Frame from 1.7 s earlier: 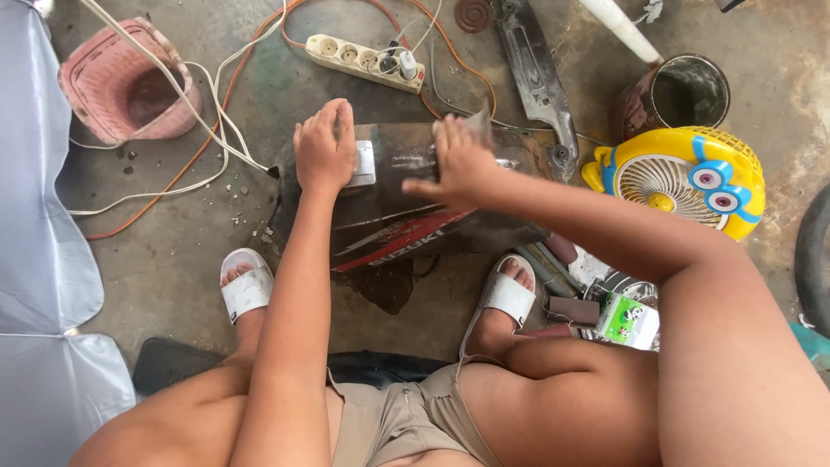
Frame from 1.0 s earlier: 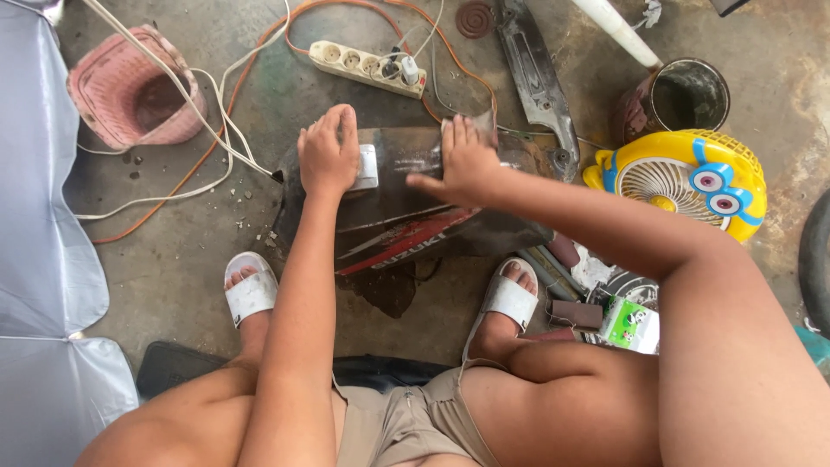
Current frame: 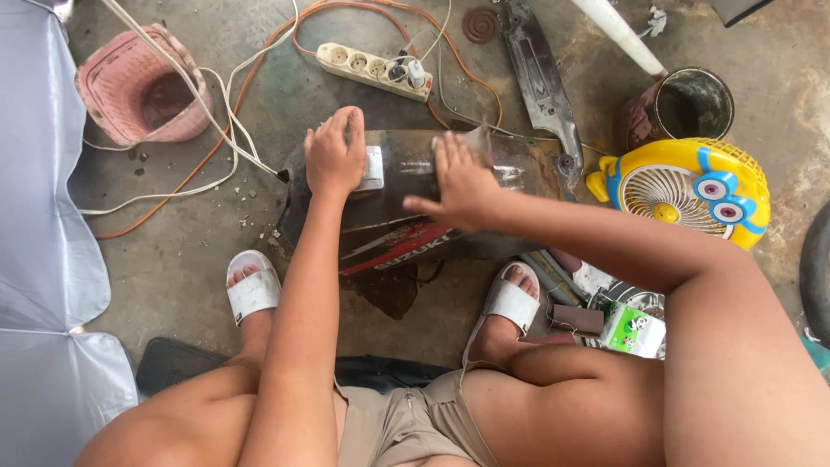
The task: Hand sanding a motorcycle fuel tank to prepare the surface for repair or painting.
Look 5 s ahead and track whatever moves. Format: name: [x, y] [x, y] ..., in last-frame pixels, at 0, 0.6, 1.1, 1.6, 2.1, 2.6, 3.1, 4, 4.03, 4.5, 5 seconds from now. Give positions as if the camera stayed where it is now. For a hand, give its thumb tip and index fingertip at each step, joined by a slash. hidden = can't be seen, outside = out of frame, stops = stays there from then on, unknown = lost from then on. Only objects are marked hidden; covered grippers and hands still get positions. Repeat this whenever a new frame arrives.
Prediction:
right hand: [396, 205]/[439, 141] [407, 177]/[449, 125] [405, 197]/[439, 135] [403, 195]/[443, 136] [415, 176]/[451, 126] [409, 196]/[445, 139] [420, 166]/[457, 124] [413, 176]/[455, 127] [411, 181]/[453, 130] [404, 213]/[441, 151] [415, 177]/[457, 128]

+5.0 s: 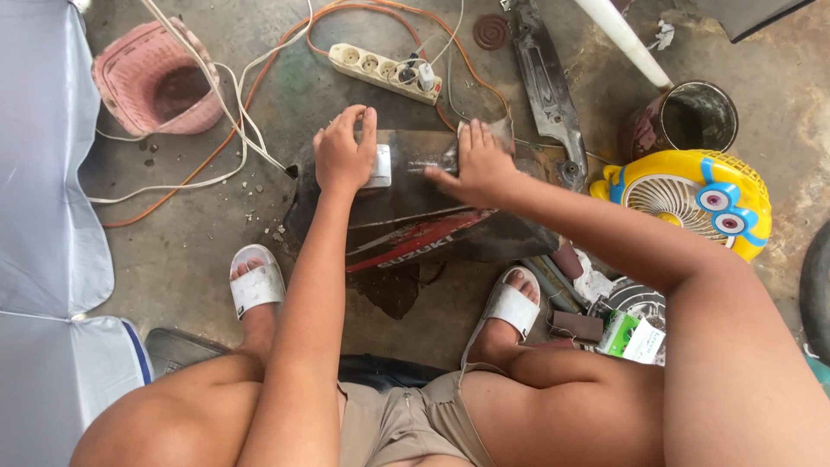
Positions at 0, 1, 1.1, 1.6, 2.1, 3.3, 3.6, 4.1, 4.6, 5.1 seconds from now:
grey sandpaper sheet: [490, 139] [493, 143] [489, 142] [466, 129] [462, 125] [437, 136] [434, 142] [421, 143] [423, 147] [420, 134]
right hand: [422, 173]/[465, 125] [425, 189]/[468, 133] [412, 200]/[461, 136] [402, 172]/[432, 121] [405, 183]/[427, 117] [392, 210]/[406, 142] [400, 148]/[402, 154] [413, 140]/[417, 140] [409, 149]/[430, 121] [410, 134]/[423, 112]

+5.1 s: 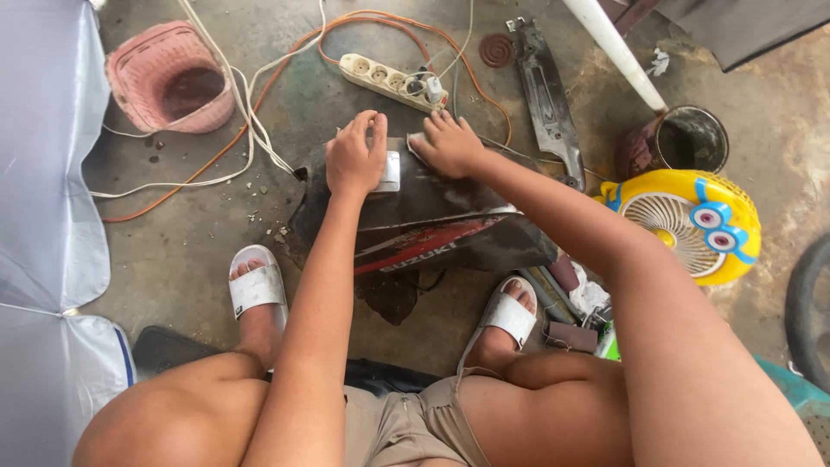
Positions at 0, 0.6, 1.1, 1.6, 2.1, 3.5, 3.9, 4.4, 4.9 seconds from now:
right hand: [414, 141]/[426, 120] [405, 139]/[406, 126] [406, 153]/[406, 130] [403, 142]/[409, 126] [406, 137]/[412, 125] [414, 136]/[423, 121] [407, 145]/[413, 125] [413, 153]/[415, 129] [412, 138]/[422, 122]

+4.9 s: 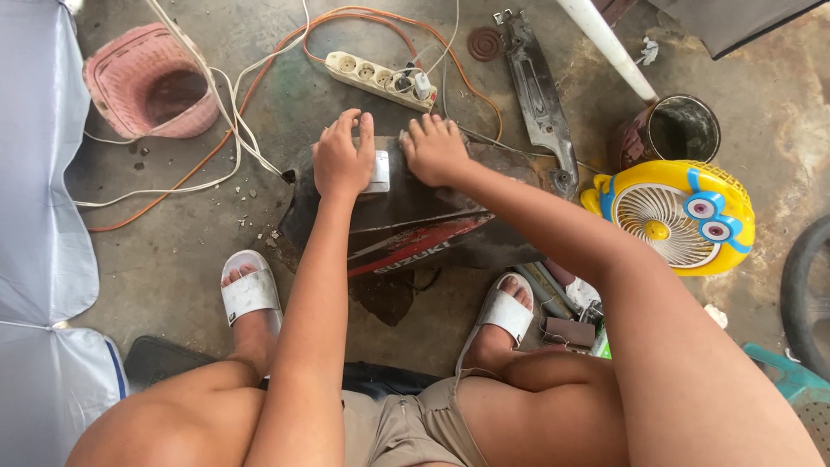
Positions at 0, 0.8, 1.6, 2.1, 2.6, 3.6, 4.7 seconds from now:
grey sandpaper sheet: [412, 141] [407, 154] [410, 158] [420, 146] [418, 139] [413, 157] [406, 151]
right hand: [404, 138]/[413, 121] [398, 155]/[400, 131] [402, 162]/[404, 135] [411, 142]/[415, 123] [408, 136]/[416, 120] [405, 160]/[405, 132] [397, 152]/[398, 128]

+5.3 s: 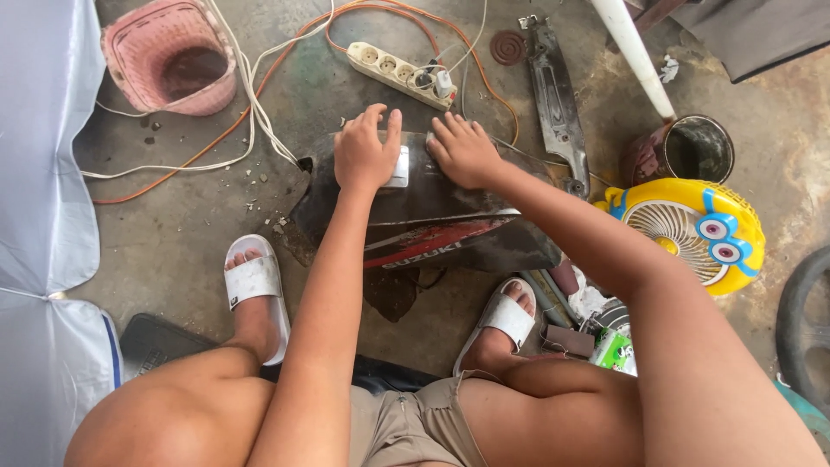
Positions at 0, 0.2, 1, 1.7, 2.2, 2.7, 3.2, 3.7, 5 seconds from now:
grey sandpaper sheet: [438, 143] [430, 149] [425, 151] [433, 137] [433, 138] [427, 148] [432, 159] [434, 154] [436, 141]
right hand: [431, 141]/[434, 119] [421, 147]/[424, 124] [416, 153]/[418, 128] [423, 132]/[430, 114] [424, 135]/[430, 116] [418, 149]/[421, 125] [424, 165]/[422, 134] [427, 158]/[426, 128] [428, 135]/[433, 117]

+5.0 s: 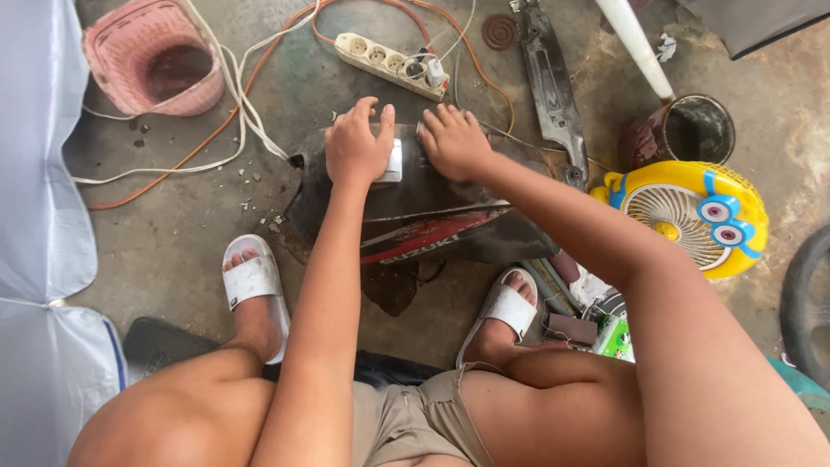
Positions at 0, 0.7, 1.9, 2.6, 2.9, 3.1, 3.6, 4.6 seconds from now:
grey sandpaper sheet: [429, 135] [431, 143] [422, 144] [426, 130] [436, 126] [423, 135] [441, 155] [426, 136]
right hand: [421, 129]/[426, 111] [421, 142]/[423, 113] [415, 143]/[414, 119] [415, 124]/[419, 110] [424, 121]/[430, 110] [413, 132]/[416, 114] [433, 162]/[430, 130] [416, 136]/[419, 112]

